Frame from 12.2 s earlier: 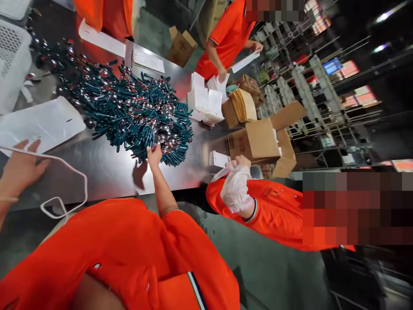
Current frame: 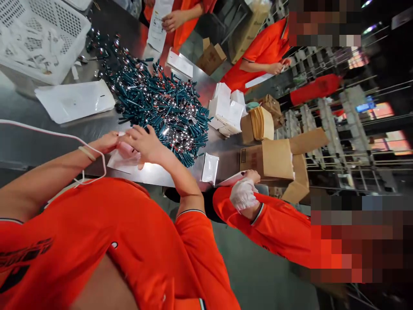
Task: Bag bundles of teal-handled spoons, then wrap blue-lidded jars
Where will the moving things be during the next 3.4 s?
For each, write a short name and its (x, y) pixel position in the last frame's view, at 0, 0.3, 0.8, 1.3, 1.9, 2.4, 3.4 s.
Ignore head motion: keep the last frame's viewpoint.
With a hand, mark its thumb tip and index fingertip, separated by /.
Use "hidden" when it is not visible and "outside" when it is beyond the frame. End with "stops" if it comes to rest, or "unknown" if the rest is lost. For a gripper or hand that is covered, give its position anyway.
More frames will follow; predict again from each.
white plastic packaging bag: (125, 156) (123, 154) (133, 150) (132, 155) (131, 155) (129, 155) (126, 157)
right hand: (135, 158)/(124, 139) (142, 160)/(147, 134) (143, 150)/(147, 153) (147, 144)/(146, 144) (174, 132)/(170, 135) (143, 146)/(144, 146) (134, 144)/(139, 144)

